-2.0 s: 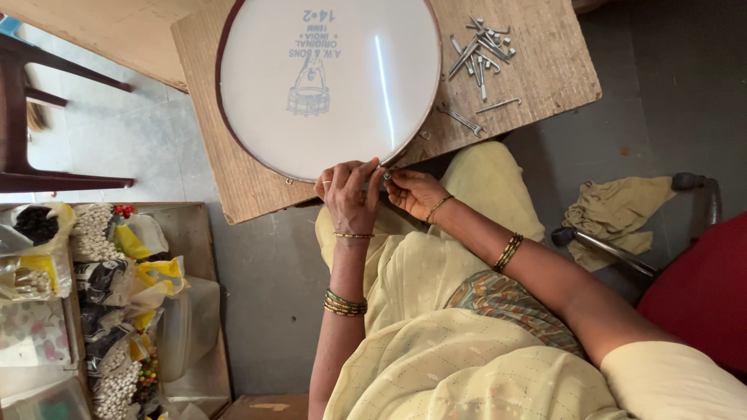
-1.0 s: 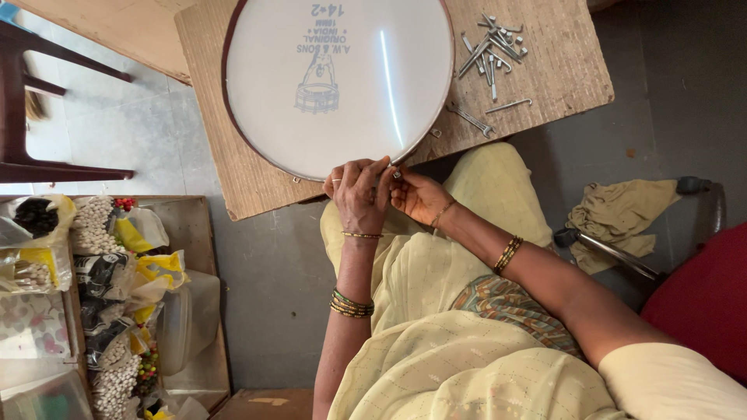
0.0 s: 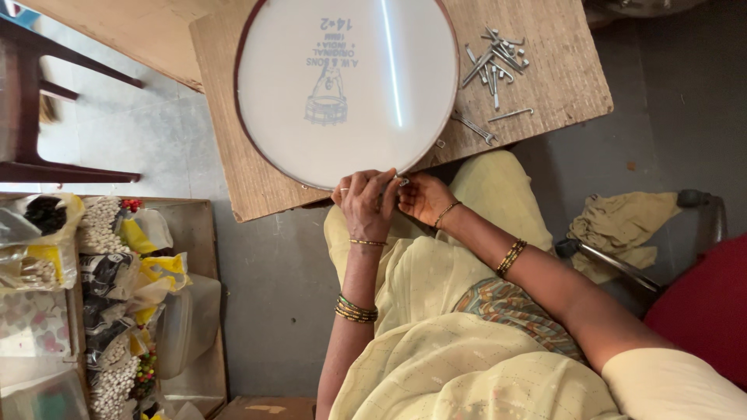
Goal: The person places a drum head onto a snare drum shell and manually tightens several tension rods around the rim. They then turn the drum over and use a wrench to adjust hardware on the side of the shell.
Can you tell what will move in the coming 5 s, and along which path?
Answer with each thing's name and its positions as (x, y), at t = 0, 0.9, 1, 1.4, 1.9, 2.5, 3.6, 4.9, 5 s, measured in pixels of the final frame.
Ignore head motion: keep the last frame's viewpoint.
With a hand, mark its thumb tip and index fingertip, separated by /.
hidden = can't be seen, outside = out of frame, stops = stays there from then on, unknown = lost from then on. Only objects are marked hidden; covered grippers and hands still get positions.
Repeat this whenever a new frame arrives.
snare drum with white head and red rim: (347, 82) (348, 79) (346, 79) (347, 79) (346, 80) (352, 75) (356, 68) (349, 70) (346, 70)
steel tension rod: (400, 178) (395, 174) (394, 174) (394, 174) (400, 170) (529, 100) (519, 76) (533, 94) (533, 94)
steel tension rod: hidden hidden hidden hidden hidden hidden hidden (460, 148) (434, 166)
small steel nut: (405, 184) (509, 111) (508, 112) (516, 107) stops
right hand: (411, 174)/(406, 182) (513, 104)/(512, 102) (508, 99)/(514, 91) (399, 180)/(405, 170) (399, 178)/(402, 171) (523, 112)/(532, 111) (530, 80)/(524, 74) (475, 128)/(473, 123) (448, 147)/(445, 141)

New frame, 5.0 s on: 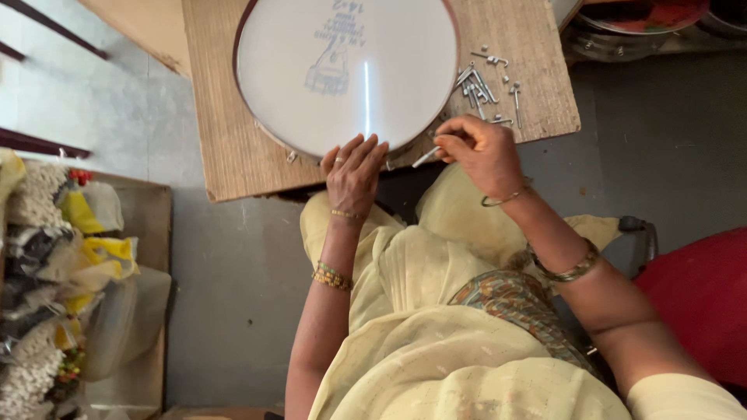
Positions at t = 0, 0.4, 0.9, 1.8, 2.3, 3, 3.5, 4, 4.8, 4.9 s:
steel tension rod: (426, 156) (390, 154) (390, 152) (394, 150) (393, 150) (396, 148) stops
left hand: (381, 157)/(384, 145) (379, 155)/(384, 140) (379, 153)/(385, 138) (383, 153)/(387, 140) (385, 151)/(388, 140) (388, 151)/(392, 136) (396, 148)/(389, 138) stops
right hand: (441, 138)/(438, 132) (395, 154)/(400, 147) (394, 154)/(396, 144) (394, 152)/(405, 137) (394, 152)/(398, 141) (396, 148)/(403, 141) (401, 154)/(404, 147) stops

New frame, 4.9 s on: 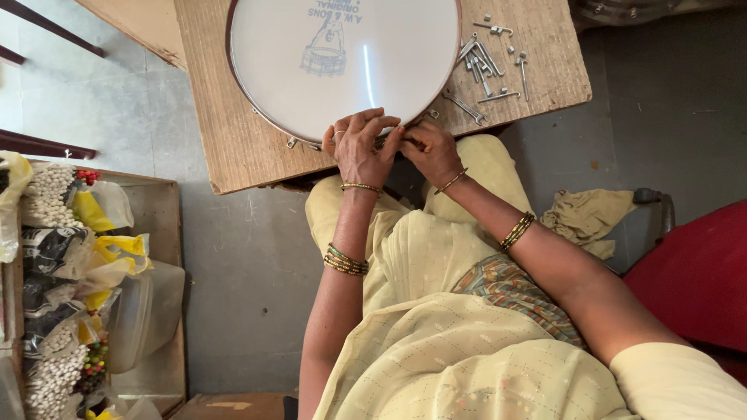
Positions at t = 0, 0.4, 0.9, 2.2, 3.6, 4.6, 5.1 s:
left hand: (400, 129)/(394, 122) (399, 128)/(393, 121) (398, 130)/(395, 124) (382, 136)/(397, 118) (382, 141)/(392, 123) (378, 156)/(390, 120) (386, 149)/(389, 123)
right hand: (398, 141)/(403, 136) (403, 145)/(396, 151) (402, 149)/(396, 153) (404, 145)/(398, 149) (419, 127)/(413, 131) (398, 131)/(396, 139) (420, 129)/(415, 137)

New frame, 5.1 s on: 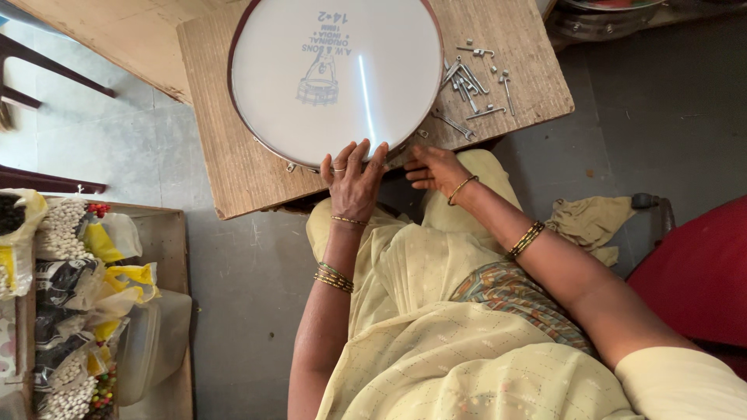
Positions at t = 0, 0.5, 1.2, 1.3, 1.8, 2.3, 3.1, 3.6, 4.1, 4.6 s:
snare drum with white head and red rim: (336, 66) (342, 67) (332, 78) (329, 83) (313, 84) (298, 83) outside (285, 3) (290, 4) (300, 9)
steel tension rod: (385, 159) (386, 160) (361, 168) (355, 169) (339, 166) (295, 117) outside outside outside outside
left hand: (382, 168)/(384, 144) (376, 164)/(384, 146) (370, 200)/(347, 150) (369, 196)/(337, 152) (339, 165)/(317, 142) (339, 162)/(247, 88) (290, 32)/outside (287, 24)/outside (292, 19)/outside (296, 21)/outside
right hand: (415, 148)/(411, 155) (425, 132)/(417, 143) (412, 125)/(401, 136) (405, 122)/(398, 138) (393, 125)/(392, 146) (361, 56)/(367, 88) outside outside (484, 2)/(481, 25) (491, 106)/(491, 107)

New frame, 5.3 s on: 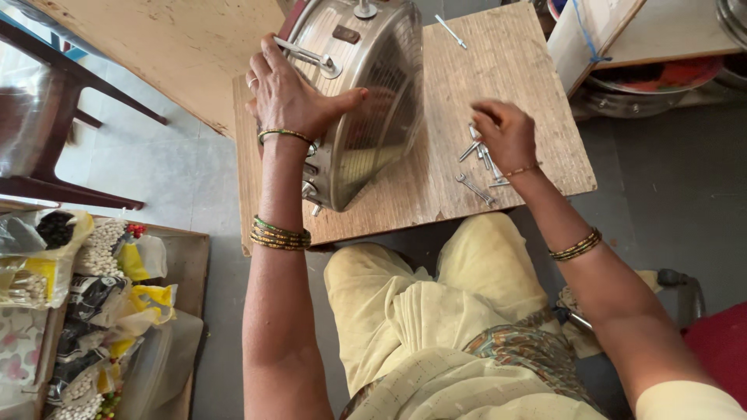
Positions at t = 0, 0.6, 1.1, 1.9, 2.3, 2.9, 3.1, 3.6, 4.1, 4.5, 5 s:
snare drum with white head and red rim: (350, 96) (330, 99) (325, 103) (327, 104) (326, 103) (327, 104) (326, 104) (328, 102) (332, 101) stops
steel tension rod: (300, 51) (302, 56) (305, 62) (304, 63) (306, 64) (307, 65) (307, 65) (307, 66) (307, 67) (314, 66) (313, 65)
small steel nut: (474, 111) (347, 62) (351, 65) (349, 65) (357, 66) (359, 66) (359, 66) (355, 70) (350, 73) (361, 68) (360, 64)
left hand: (360, 95)/(263, 33) (355, 90)/(263, 43) (363, 86)/(264, 52) (361, 86)/(264, 51) (359, 87)/(265, 54) (363, 90)/(265, 53) (360, 87)/(266, 57) (364, 84)/(268, 58) (363, 85)/(268, 60) (362, 77)/(271, 58) (361, 75)/(269, 58)
right hand: (477, 116)/(476, 106) (341, 72)/(342, 55) (342, 70)/(344, 56) (339, 74)/(344, 63) (346, 77)/(348, 64) (351, 76)/(353, 62) (350, 74)/(353, 61) (347, 71)/(355, 67) (335, 73)/(349, 72) (349, 68)/(355, 67) (353, 76)/(357, 66)

